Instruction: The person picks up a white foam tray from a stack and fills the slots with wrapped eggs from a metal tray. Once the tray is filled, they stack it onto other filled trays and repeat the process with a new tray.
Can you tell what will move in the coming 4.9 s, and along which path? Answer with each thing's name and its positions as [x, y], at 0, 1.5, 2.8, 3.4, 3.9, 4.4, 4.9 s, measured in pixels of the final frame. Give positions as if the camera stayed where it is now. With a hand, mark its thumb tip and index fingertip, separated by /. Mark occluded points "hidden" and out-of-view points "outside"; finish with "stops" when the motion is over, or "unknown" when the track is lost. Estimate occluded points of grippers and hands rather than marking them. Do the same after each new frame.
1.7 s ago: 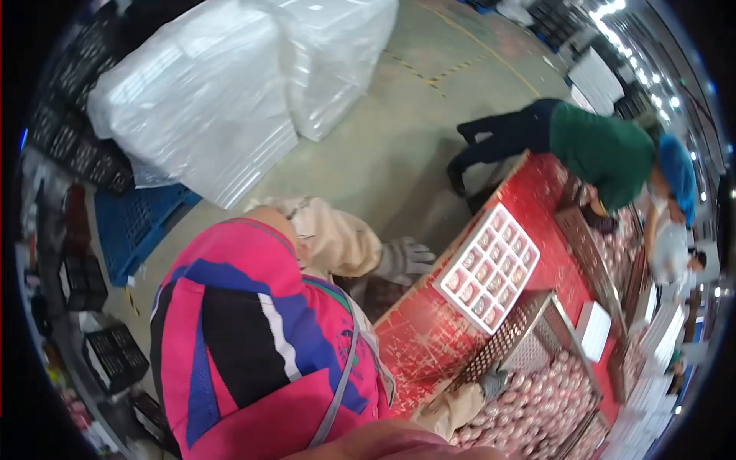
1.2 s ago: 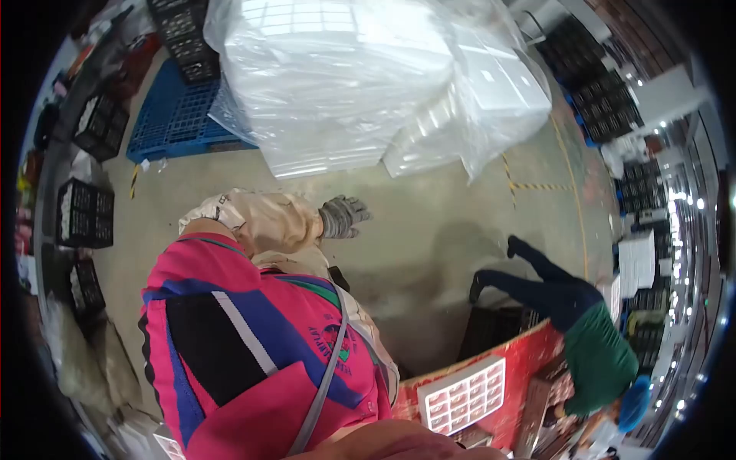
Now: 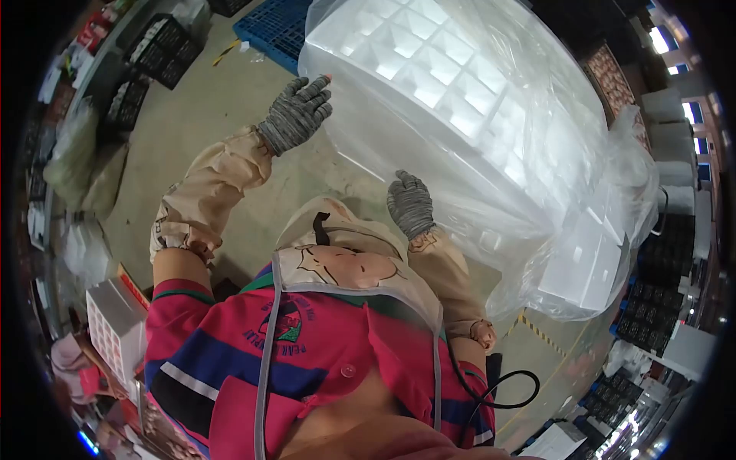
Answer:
white foam tray: [425, 69] [419, 77] [426, 74] [414, 67] [398, 65] [393, 72] [398, 74]
left hand: [317, 113]/[322, 110] [332, 90]/[335, 91] [390, 71]/[422, 67] [401, 75]/[431, 74] [406, 67]/[437, 59] [396, 79]/[426, 81] [405, 85]/[437, 82]
right hand: [393, 192]/[396, 181] [425, 112]/[437, 98] [343, 147]/[362, 134] [370, 129]/[377, 124] [316, 115]/[330, 107] [321, 122]/[330, 114] [330, 160]/[345, 153]

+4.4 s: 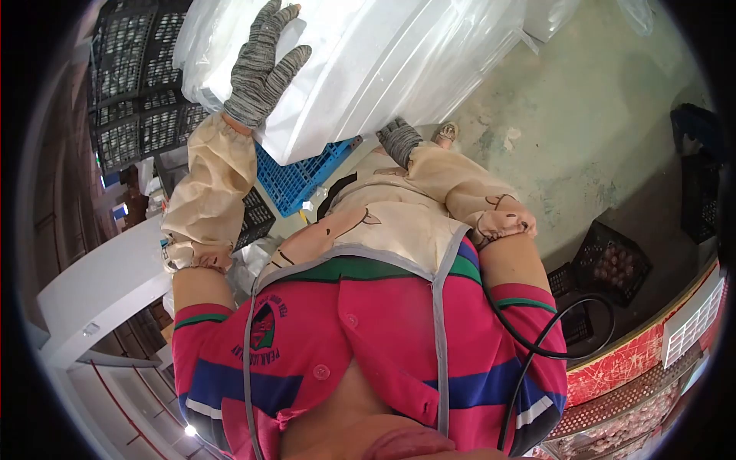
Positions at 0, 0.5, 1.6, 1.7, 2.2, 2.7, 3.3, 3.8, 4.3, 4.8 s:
white foam tray: [299, 58] [307, 53] [298, 53] [297, 54] [308, 51] [301, 59] [280, 71] [251, 93] [248, 58] [291, 72]
stack of white foam trays: [362, 75] [362, 75] [362, 75] [362, 75] [362, 75] [365, 83] [344, 88] [317, 92] [321, 89] [371, 106]
left hand: [304, 53]/[301, 11] [314, 39]/outside [300, 44]/[293, 2] [299, 45]/[291, 3] [305, 39]/outside [307, 45]/[302, 3] [254, 42]/[262, 13] [274, 45]/[265, 2] [266, 37]/outside [292, 52]/[292, 11]
right hand: [388, 146]/[379, 133] [438, 143]/[431, 123] [408, 126]/[397, 113] [411, 129]/[398, 114] [384, 123]/[389, 110] [382, 126]/[382, 112] [377, 117]/[375, 110] [362, 115]/[358, 109] [373, 114]/[369, 106] [443, 109]/[438, 99]

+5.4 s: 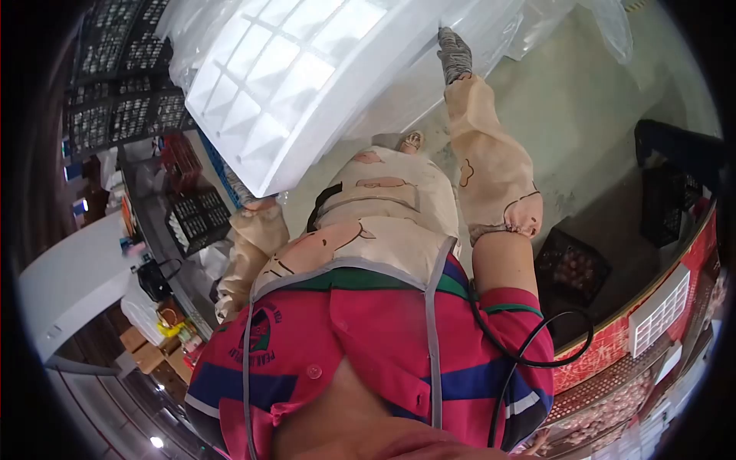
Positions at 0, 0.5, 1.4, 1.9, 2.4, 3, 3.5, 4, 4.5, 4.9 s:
white foam tray: [282, 75] [287, 73] [280, 74] [304, 68] [626, 270] [564, 443] outside [613, 453] [581, 441] [563, 372]
stack of white foam trays: [374, 92] [363, 90] [361, 109] [436, 141] [608, 401] outside [652, 429] [630, 451] hidden hidden
left hand: [212, 148]/[212, 136] [217, 116]/[192, 97] [211, 136]/[201, 105] [230, 167]/[226, 107] [587, 450]/[664, 369] [621, 447]/[626, 445] unknown
right hand: [441, 31]/[442, 31] [432, 36]/[433, 34] [415, 93]/[432, 85] [457, 168]/[471, 155] [574, 373]/[581, 362] [517, 434]/[515, 428] [541, 440]/[537, 435] [595, 436]/[594, 432] [540, 447]/[538, 443] outside/[527, 451]

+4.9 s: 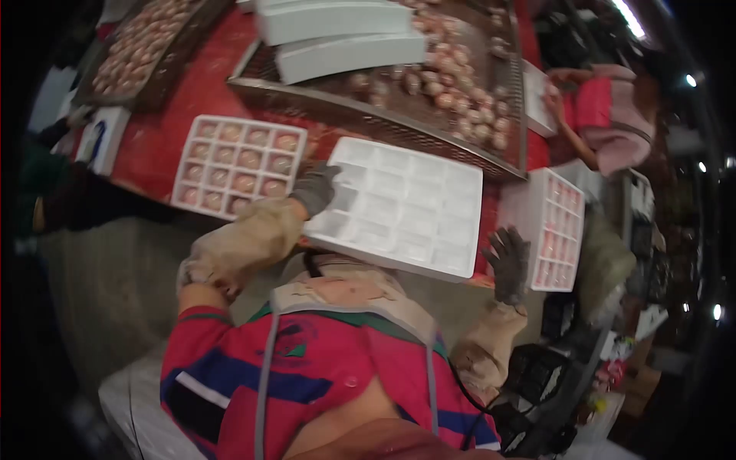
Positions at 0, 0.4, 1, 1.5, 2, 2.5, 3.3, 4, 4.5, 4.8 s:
white foam tray: [397, 207] [384, 210] [388, 185] stops
stack of white foam trays: [339, 40] [348, 41] [360, 44] [275, 68] stops
wrapped egg: hidden hidden hidden hidden hidden hidden [390, 110] [360, 138] stops
left hand: [338, 187]/[346, 172] [351, 87]/[356, 60] [405, 90]/[410, 88] [384, 77]/[391, 77] [388, 67]/[394, 60] [364, 87]/[369, 76] [373, 129]/[382, 104] [353, 143]/[351, 127] [354, 125]/[351, 125] [350, 142]/[344, 139]
right hand: [523, 244]/[509, 228] [429, 219]/[440, 201] [431, 105]/[432, 103] [431, 105]/[431, 103] [433, 105]/[432, 103] [404, 115]/[406, 100] [389, 108]/[393, 97] [367, 147]/[377, 142] [360, 124]/[366, 119] [388, 110]/[389, 99]

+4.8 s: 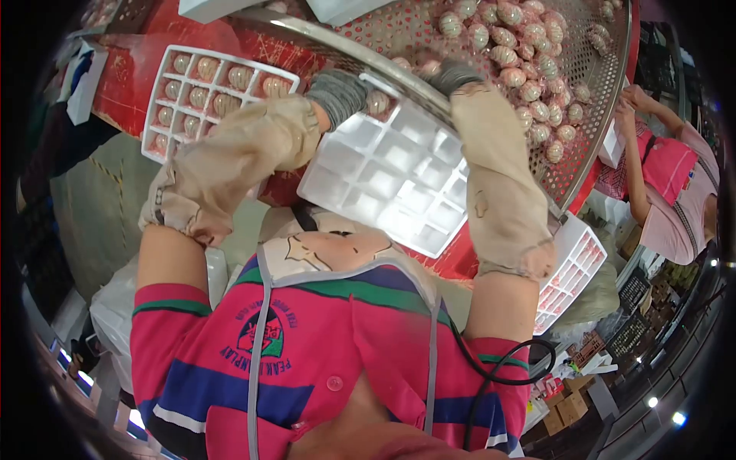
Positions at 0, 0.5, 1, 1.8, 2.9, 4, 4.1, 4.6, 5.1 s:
wrapped egg: [431, 69] [434, 131] [411, 135] [423, 145] stops
wrapped egg: hidden hidden hidden hidden [453, 156] hidden hidden hidden [460, 174]
left hand: [362, 102]/[356, 93] [355, 115]/[349, 104] [391, 137]/[396, 123] [413, 122]/[413, 109] [382, 205]/[399, 204] [423, 178]/[423, 169] [429, 188]/[429, 178] [448, 206]/[446, 196] [449, 186]/[454, 170]
right hand: [430, 68]/[437, 51] [418, 141]/[445, 105] [412, 148]/[428, 134] [489, 112]/[498, 104] [458, 162]/[471, 151] [445, 154]/[456, 139] [449, 162]/[458, 148] [538, 206]/[537, 188] [512, 130]/[519, 110]

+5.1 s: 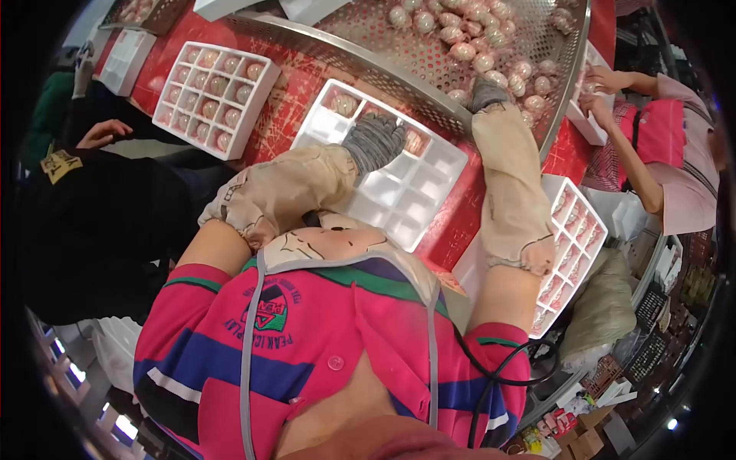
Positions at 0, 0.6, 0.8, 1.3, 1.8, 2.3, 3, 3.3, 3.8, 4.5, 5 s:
wrapped egg: [495, 79] [490, 85] [454, 139] [450, 150] [446, 149] [442, 149] [442, 149] [442, 149] [442, 149] hidden hidden
wrapped egg: hidden hidden hidden hidden hidden hidden [462, 74] [319, 121] [329, 123] [341, 126] hidden
left hand: [396, 142]/[400, 127] [394, 137]/[401, 120] [401, 145]/[407, 124] [440, 157]/[449, 141] [443, 152]/[440, 142] [375, 119]/[380, 105] [323, 119]/[329, 103] [311, 117]/[322, 102] [316, 127]/[321, 120] [325, 126]/[327, 126] [318, 115]/[322, 109]
right hand: [465, 96]/[472, 79] [476, 84]/[497, 80] [446, 150]/[466, 133] [454, 161]/[465, 152] [448, 162]/[454, 152] [485, 97]/[495, 93] [448, 79]/[467, 73] [327, 129]/[334, 107] [328, 128]/[337, 121] [384, 14]/[392, 7] [360, 81]/[365, 50]

